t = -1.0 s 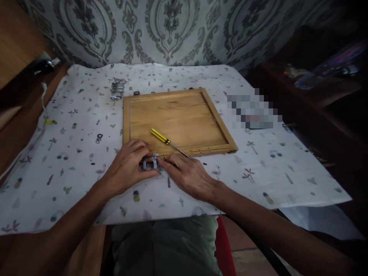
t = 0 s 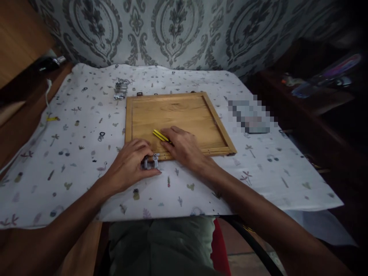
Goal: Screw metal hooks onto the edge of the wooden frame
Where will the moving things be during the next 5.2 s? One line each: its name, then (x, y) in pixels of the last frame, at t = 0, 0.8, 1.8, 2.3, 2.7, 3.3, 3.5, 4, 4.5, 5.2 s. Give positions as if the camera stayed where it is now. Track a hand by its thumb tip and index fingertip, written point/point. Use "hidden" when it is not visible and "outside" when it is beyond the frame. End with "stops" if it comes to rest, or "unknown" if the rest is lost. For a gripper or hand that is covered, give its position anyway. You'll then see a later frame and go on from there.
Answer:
yellow and black screwdriver: (164, 138) (178, 137) (160, 136) (158, 136) (164, 142) (176, 137) (175, 137) (169, 136) (162, 136) (174, 138)
right hand: (163, 141)/(160, 134) (170, 138)/(177, 137) (151, 145)/(161, 143) (144, 145)/(157, 139) (152, 154)/(159, 152) (164, 139)/(169, 139) (163, 140)/(167, 139) (149, 143)/(162, 143) (148, 145)/(159, 143) (160, 144)/(164, 145)

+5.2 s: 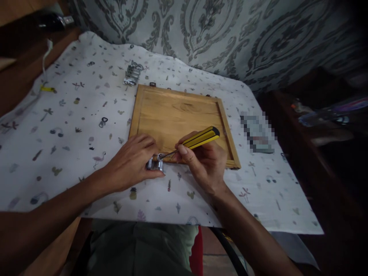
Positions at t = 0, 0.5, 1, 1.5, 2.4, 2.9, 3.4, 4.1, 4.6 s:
yellow and black screwdriver: (193, 143) (189, 152) (197, 150) (210, 144) (196, 148) (192, 148) (181, 149) (193, 141) (182, 144)
right hand: (176, 146)/(178, 147) (172, 156)/(174, 155) (179, 158)/(179, 142) (202, 149)/(193, 142) (185, 152)/(182, 150) (178, 151)/(177, 143) (164, 154)/(171, 154) (183, 142)/(183, 143) (168, 150)/(171, 151)

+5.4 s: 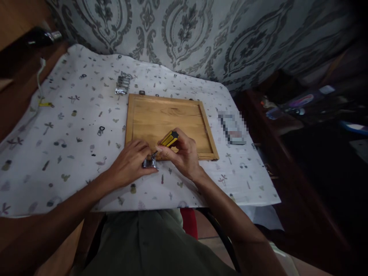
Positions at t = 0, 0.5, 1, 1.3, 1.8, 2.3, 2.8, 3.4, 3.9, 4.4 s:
yellow and black screwdriver: (167, 142) (167, 141) (169, 141) (167, 144) (167, 143) (167, 142) (176, 149) (172, 147) (168, 145) (170, 147)
right hand: (154, 146)/(166, 148) (152, 143)/(161, 143) (160, 149)/(159, 145) (152, 148)/(162, 150) (152, 145)/(165, 149) (151, 141)/(169, 151) (162, 148)/(171, 156) (156, 148)/(167, 154) (158, 152)/(160, 149) (157, 150)/(166, 153)

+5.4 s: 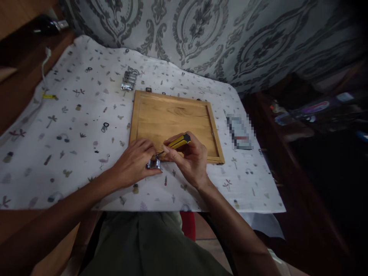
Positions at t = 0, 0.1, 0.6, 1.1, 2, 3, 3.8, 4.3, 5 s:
right hand: (160, 147)/(170, 146) (162, 148)/(170, 140) (161, 149)/(170, 147) (163, 148)/(171, 145) (162, 147)/(172, 149) (177, 148)/(177, 146) (169, 154)/(169, 152) (164, 149)/(172, 152) (162, 147)/(172, 151)

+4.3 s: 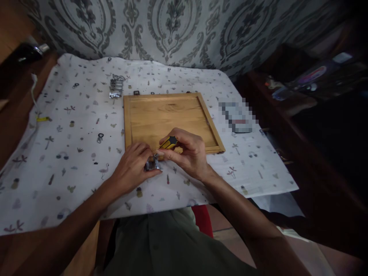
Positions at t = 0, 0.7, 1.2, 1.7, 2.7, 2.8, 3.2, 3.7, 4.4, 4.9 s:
yellow and black screwdriver: (167, 144) (167, 144) (178, 147) (174, 146) (168, 145) (168, 145) (165, 151) (168, 151) stops
right hand: (154, 151)/(165, 151) (152, 149)/(165, 150) (165, 148)/(171, 151) (160, 149)/(169, 152) (158, 154)/(163, 153) (157, 154)/(163, 153) (150, 156)/(170, 158) (152, 154)/(171, 157) (160, 158)/(161, 154) (157, 155)/(162, 154)

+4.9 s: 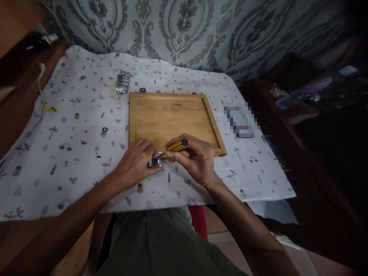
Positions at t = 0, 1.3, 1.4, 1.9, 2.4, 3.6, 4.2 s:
yellow and black screwdriver: (175, 147) (180, 143) (178, 144) (173, 146) (185, 148) (178, 147) (177, 147)
right hand: (163, 152)/(167, 151) (170, 146)/(171, 145) (167, 147)/(169, 146) (160, 148)/(171, 152) (172, 148)/(175, 149) (163, 150)/(170, 149) (166, 151)/(169, 150)

